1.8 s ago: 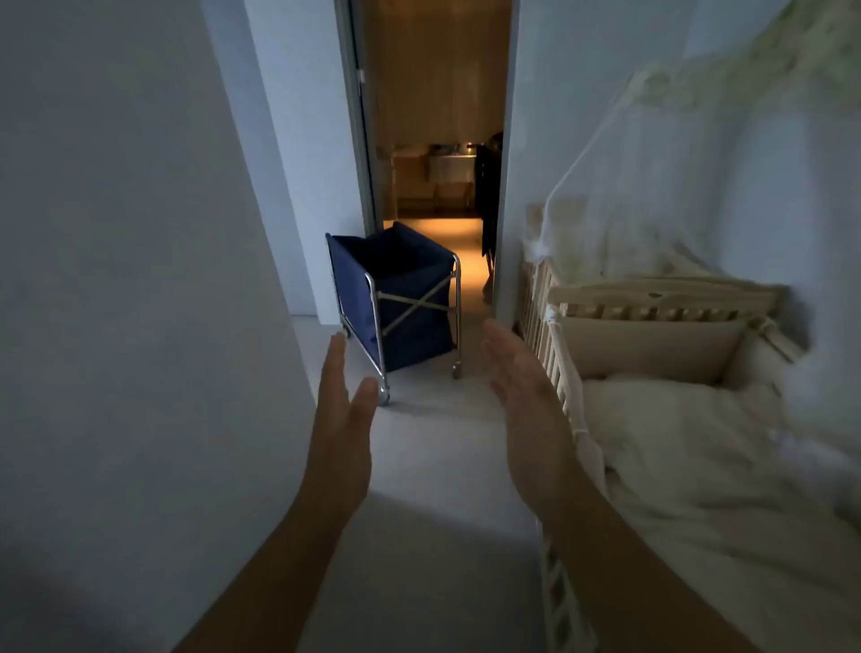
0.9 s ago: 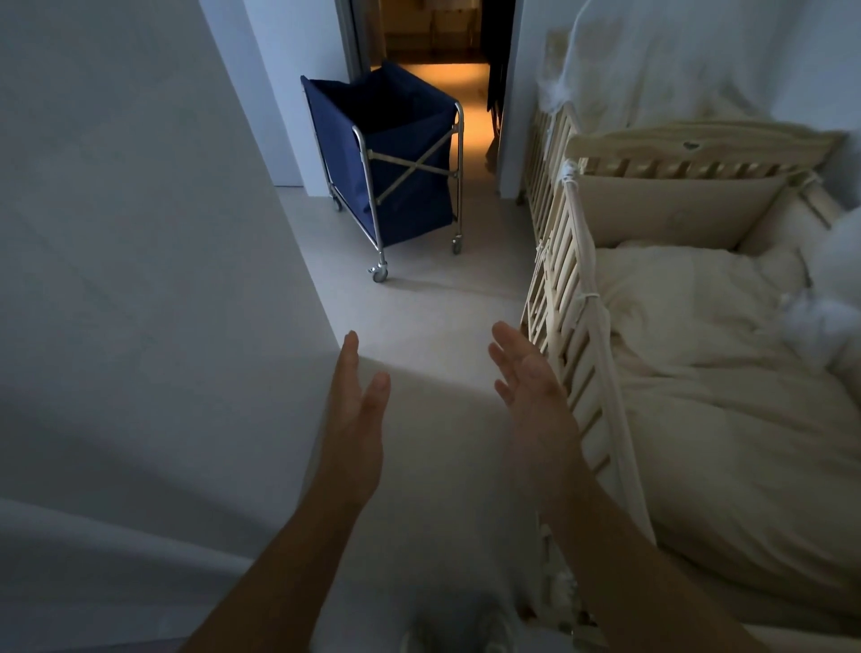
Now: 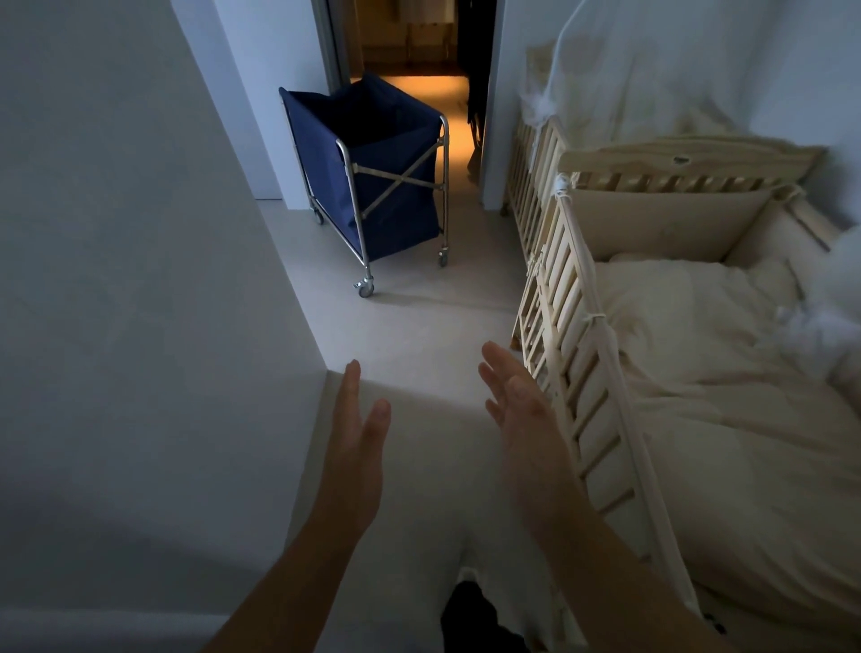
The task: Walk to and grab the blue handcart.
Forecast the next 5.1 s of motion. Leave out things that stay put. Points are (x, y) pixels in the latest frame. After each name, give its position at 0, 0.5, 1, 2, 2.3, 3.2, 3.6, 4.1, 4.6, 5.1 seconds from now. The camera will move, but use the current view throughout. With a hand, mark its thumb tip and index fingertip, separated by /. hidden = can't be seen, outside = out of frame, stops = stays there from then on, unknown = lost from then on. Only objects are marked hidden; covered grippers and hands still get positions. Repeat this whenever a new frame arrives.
left hand: (382, 401)/(357, 361) (392, 278)/(370, 260) (426, 190)/(398, 191) (407, 116)/(394, 126) (401, 112)/(389, 117) (438, 66)/(419, 78) (438, 58)/(423, 65) (423, 57)/(408, 60) (402, 66)/(383, 64) (355, 131)/(337, 124)
right hand: (504, 378)/(479, 344) (478, 245)/(465, 238) (491, 182)/(475, 185) (457, 95)/(454, 101) (453, 87)/(451, 96) (471, 47)/(465, 55) (471, 39)/(464, 49) (451, 36)/(445, 48) (425, 55)/(429, 52) (417, 107)/(421, 103)

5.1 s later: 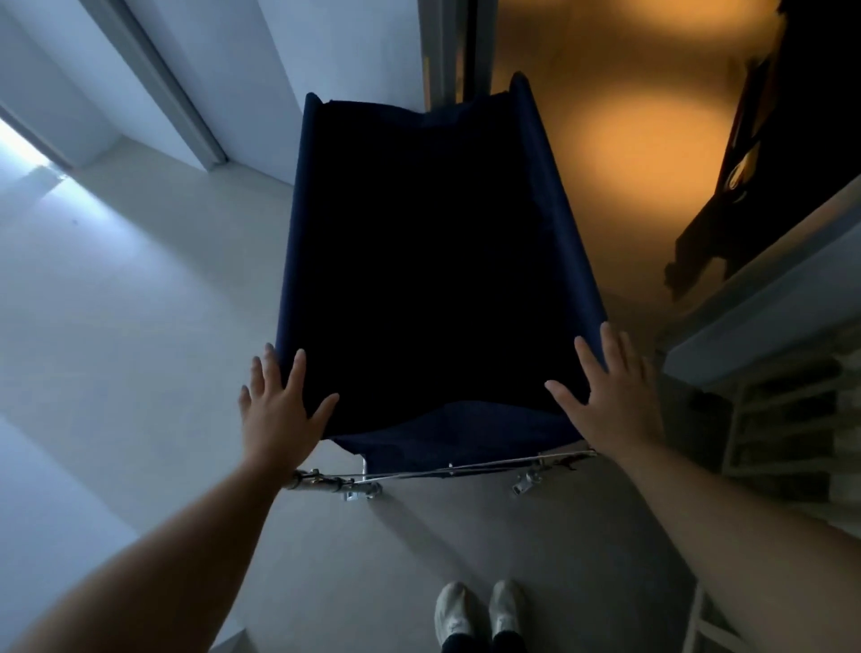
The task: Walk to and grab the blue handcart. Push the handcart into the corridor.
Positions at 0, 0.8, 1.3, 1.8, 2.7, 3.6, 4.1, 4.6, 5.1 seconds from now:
left hand: (333, 397)/(297, 354) (284, 423)/(300, 367) (279, 472)/(295, 408) (272, 610)/(286, 517) (278, 644)/(239, 623) (214, 602)/(151, 604) (184, 564)/(112, 553) (140, 525)/(83, 505) (126, 502)/(69, 483)
right hand: (553, 381)/(581, 336) (563, 386)/(594, 343) (570, 439)/(597, 393) (587, 516)/(606, 465) (537, 501)/(537, 433) (433, 413)/(435, 371) (375, 362)/(378, 328) (327, 328)/(330, 301) (302, 306)/(308, 282)

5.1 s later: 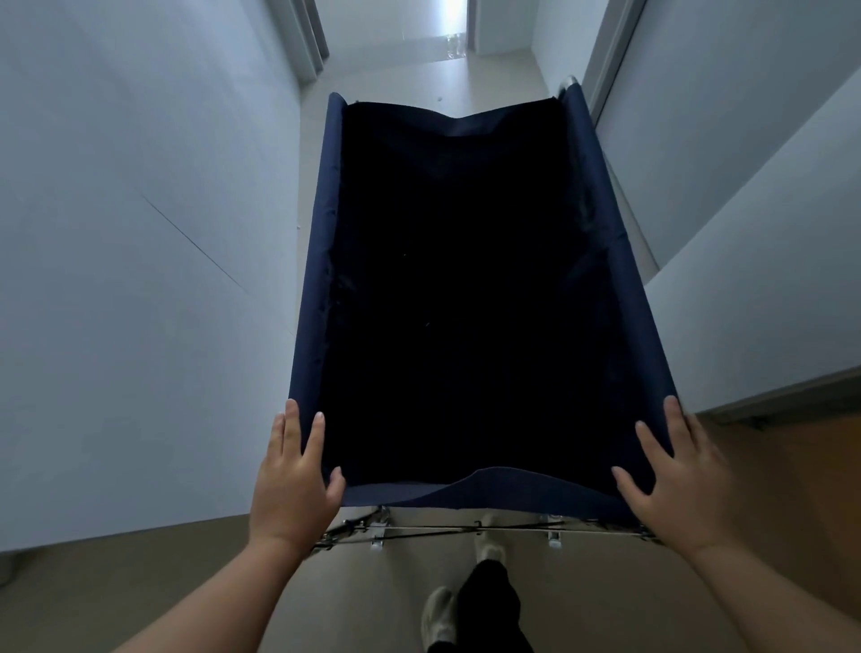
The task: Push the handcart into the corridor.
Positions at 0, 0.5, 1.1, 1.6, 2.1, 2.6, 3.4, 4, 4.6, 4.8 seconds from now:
left hand: (336, 477)/(318, 421) (344, 423)/(324, 370) (355, 349)/(332, 299) (360, 301)/(337, 255) (355, 249)/(333, 203) (355, 197)/(333, 153) (356, 146)/(336, 106) (361, 105)/(341, 73) (359, 76)/(340, 45) (359, 68)/(340, 37)
right hand: (619, 467)/(639, 431) (610, 391)/(627, 361) (593, 314)/(610, 281) (581, 261)/(598, 236) (559, 210)/(577, 188) (537, 156)/(557, 141) (526, 103)/(546, 93) (521, 72)/(537, 63) (510, 37)/(526, 30) (507, 29)/(523, 24)

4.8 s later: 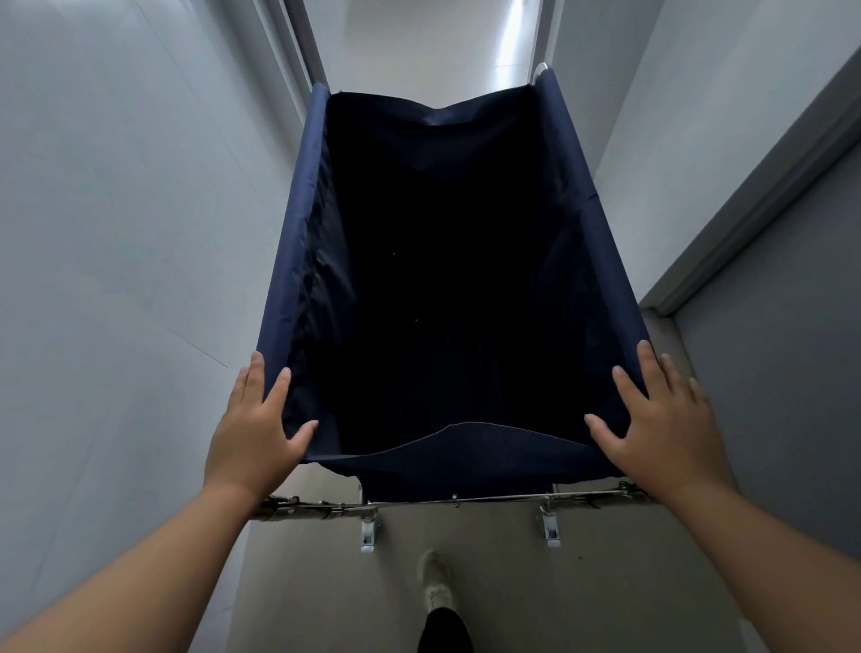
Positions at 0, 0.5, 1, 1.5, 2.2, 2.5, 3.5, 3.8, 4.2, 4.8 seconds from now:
left hand: (313, 426)/(285, 374) (319, 353)/(296, 305) (328, 289)/(307, 247) (333, 254)/(311, 214) (340, 208)/(320, 174) (340, 190)/(321, 159) (343, 134)/(327, 107) (344, 116)/(329, 90) (347, 95)/(332, 71) (349, 69)/(337, 46)
right hand: (594, 418)/(621, 379) (567, 335)/(597, 310) (548, 269)/(580, 253) (540, 230)/(568, 217) (535, 184)/(558, 173) (531, 175)/(553, 159) (507, 106)/(530, 102) (502, 91)/(524, 88) (497, 72)/(519, 68) (493, 43)/(512, 42)

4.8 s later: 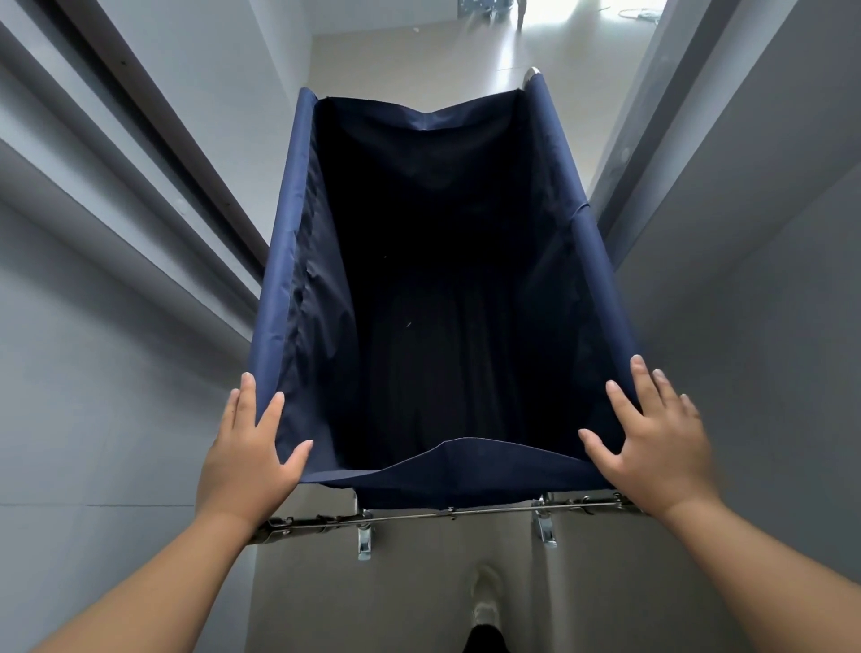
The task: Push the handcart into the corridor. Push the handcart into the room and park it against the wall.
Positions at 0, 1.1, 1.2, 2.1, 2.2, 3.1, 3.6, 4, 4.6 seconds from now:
left hand: (306, 450)/(280, 403) (314, 333)/(290, 295) (316, 323)/(292, 286) (320, 253)/(300, 219) (321, 246)/(301, 213) (330, 179)/(313, 149) (332, 145)/(316, 117) (334, 128)/(318, 101) (338, 96)/(323, 68)
right hand: (588, 433)/(614, 396) (551, 309)/(575, 289) (549, 300)/(572, 281) (523, 229)/(548, 218) (522, 222)/(546, 212) (507, 152)/(531, 148) (501, 118)/(521, 115) (498, 108)/(518, 99) (490, 71)/(511, 71)

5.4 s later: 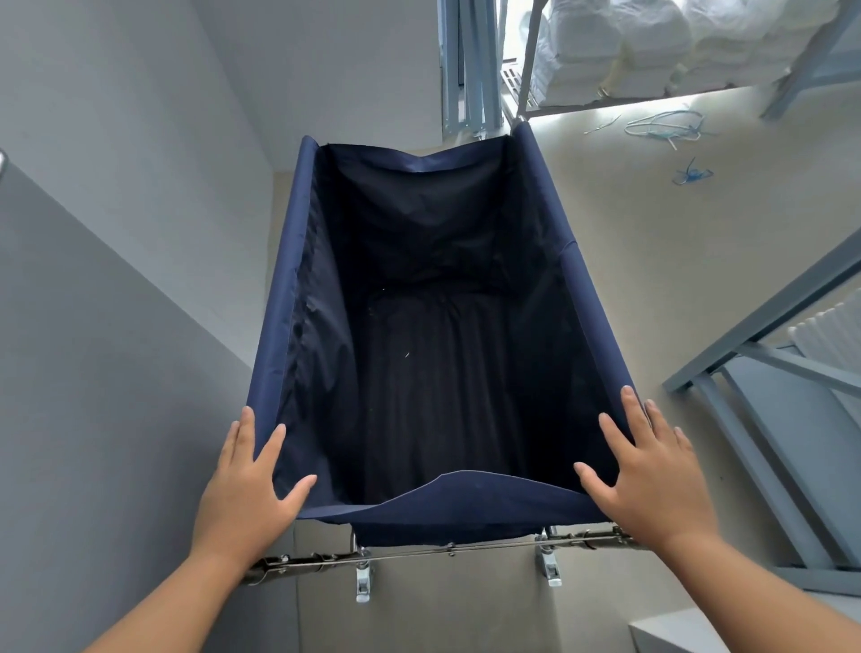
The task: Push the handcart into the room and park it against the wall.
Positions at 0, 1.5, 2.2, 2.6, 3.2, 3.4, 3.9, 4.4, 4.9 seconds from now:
left hand: (312, 483)/(284, 432) (369, 277)/(349, 245) (401, 224)/(373, 204) (412, 208)/(388, 187) (428, 183)/(409, 164) (439, 180)/(418, 162) (469, 162)/(444, 148) (495, 145)/(468, 134) (520, 103)/(495, 121)
right hand: (583, 468)/(607, 429) (568, 271)/(590, 261) (572, 204)/(588, 195) (572, 164)/(586, 158) (575, 129)/(585, 123) (579, 120)/(587, 115) (596, 100)/(594, 96) (600, 81)/(597, 77) (593, 48)/(588, 49)

